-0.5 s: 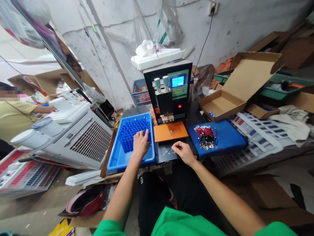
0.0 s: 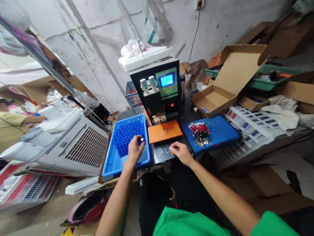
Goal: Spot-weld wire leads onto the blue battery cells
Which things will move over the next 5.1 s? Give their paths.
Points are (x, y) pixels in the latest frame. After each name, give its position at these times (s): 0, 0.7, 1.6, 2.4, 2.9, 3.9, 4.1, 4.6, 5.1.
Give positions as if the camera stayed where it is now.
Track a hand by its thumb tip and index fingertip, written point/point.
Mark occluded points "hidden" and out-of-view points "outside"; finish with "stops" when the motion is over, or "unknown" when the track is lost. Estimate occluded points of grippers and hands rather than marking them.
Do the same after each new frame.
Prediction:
blue battery cell: (140, 140) (161, 126) stops
red and black wire lead: (171, 148) (176, 137) (163, 122) (162, 123) (162, 123) (167, 125) (167, 126) (165, 131) (167, 128)
left hand: (144, 141)/(142, 137) (165, 127)/(164, 125) (164, 126)/(163, 124) (163, 127)/(163, 123) (164, 127)/(163, 124) (160, 130)/(159, 127) (162, 137)/(163, 135) (163, 134)/(164, 134) (165, 135)/(166, 129)
right hand: (170, 147)/(171, 150) (175, 135)/(176, 137) (163, 120)/(163, 122) (162, 120)/(163, 123) (163, 120)/(163, 123) (167, 124)/(169, 128) (167, 124)/(170, 128) (165, 129)/(166, 130) (168, 124)/(170, 127)

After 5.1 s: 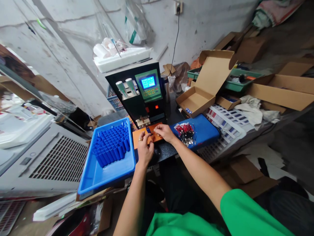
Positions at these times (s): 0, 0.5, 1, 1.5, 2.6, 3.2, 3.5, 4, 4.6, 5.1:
blue battery cell: (148, 130) (147, 134) (146, 131) (147, 131) (147, 132) (147, 132) (151, 130) (183, 101) (184, 104) (184, 106)
red and black wire lead: (153, 133) (153, 130) (152, 128) (150, 128) (148, 128) (148, 128) (149, 131) hidden hidden hidden
left hand: (151, 140)/(151, 134) (150, 135)/(150, 130) (149, 132)/(148, 129) (150, 132)/(149, 130) (149, 133)/(148, 130) (150, 133)/(150, 131) (151, 134)/(150, 133) stops
right hand: (154, 130)/(155, 132) (155, 126)/(156, 129) (154, 126)/(155, 129) (148, 125)/(151, 129) (146, 126)/(149, 129) (148, 126)/(149, 130) (147, 131)/(148, 131) (183, 99)/(182, 99) (180, 102)/(182, 105) (188, 112)/(189, 115)

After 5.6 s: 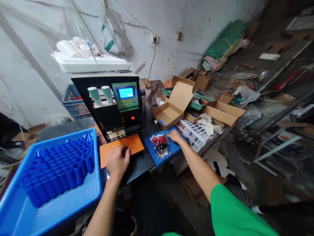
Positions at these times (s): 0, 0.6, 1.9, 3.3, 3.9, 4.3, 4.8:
red and black wire lead: hidden (162, 139) (124, 175) (141, 161) (129, 142) (123, 144) (122, 144)
left hand: (128, 149)/(126, 146) (134, 155)/(133, 151) (119, 177)/(120, 179) (125, 149)/(126, 149) stops
right hand: (167, 135)/(170, 138) (162, 132)/(162, 135) (127, 173)/(128, 173) (140, 160)/(141, 162) (131, 141)/(131, 143) (124, 141)/(125, 144) (123, 142)/(123, 145)

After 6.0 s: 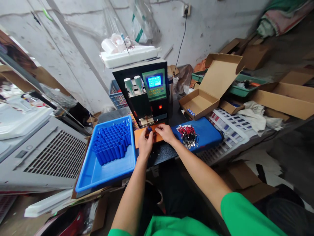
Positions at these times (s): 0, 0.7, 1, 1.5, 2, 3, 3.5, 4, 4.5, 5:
red and black wire lead: (154, 129) (153, 136) (153, 135) (156, 132) (155, 131) (155, 129) (155, 129) (152, 127) stops
left hand: (151, 132)/(150, 128) (152, 138)/(153, 139) (152, 137)/(154, 138) (156, 137)/(155, 130) (151, 134)/(150, 130) (150, 131)/(148, 126) (152, 131)/(151, 127) stops
right hand: (155, 128)/(157, 132) (154, 132)/(156, 134) (154, 134)/(154, 135) (158, 128)/(159, 131) (157, 128)/(158, 131) (157, 127)/(158, 130) (157, 127)/(158, 130) (154, 124)/(155, 129) (151, 125)/(152, 128) (150, 126)/(152, 128)

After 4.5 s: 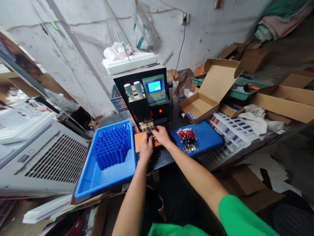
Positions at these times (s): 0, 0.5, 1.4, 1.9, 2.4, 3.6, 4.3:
blue battery cell: (149, 134) (149, 134) (150, 134) (153, 135) hidden (184, 106) (186, 110)

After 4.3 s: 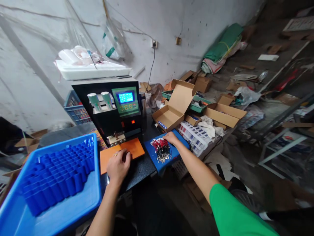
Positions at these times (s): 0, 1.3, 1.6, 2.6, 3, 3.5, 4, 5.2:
blue battery cell: hidden hidden hidden hidden hidden (100, 170) (121, 152) (120, 153)
red and black wire lead: hidden (143, 156) (138, 162) (130, 175) (129, 179) (135, 167) (140, 153) (123, 148)
left hand: (129, 153)/(126, 151) (142, 165)/(141, 161) (137, 167)/(137, 165) (99, 189)/(101, 180) (80, 198)/(83, 183) (106, 170)/(101, 165) (126, 153)/(125, 153) (126, 153)/(125, 149)
right hand: (162, 136)/(165, 139) (142, 146)/(142, 149) (140, 152)/(139, 153) (129, 175)/(131, 175) (128, 180)/(131, 181) (133, 165)/(135, 168) (139, 151)/(141, 153) (124, 147)/(124, 149)

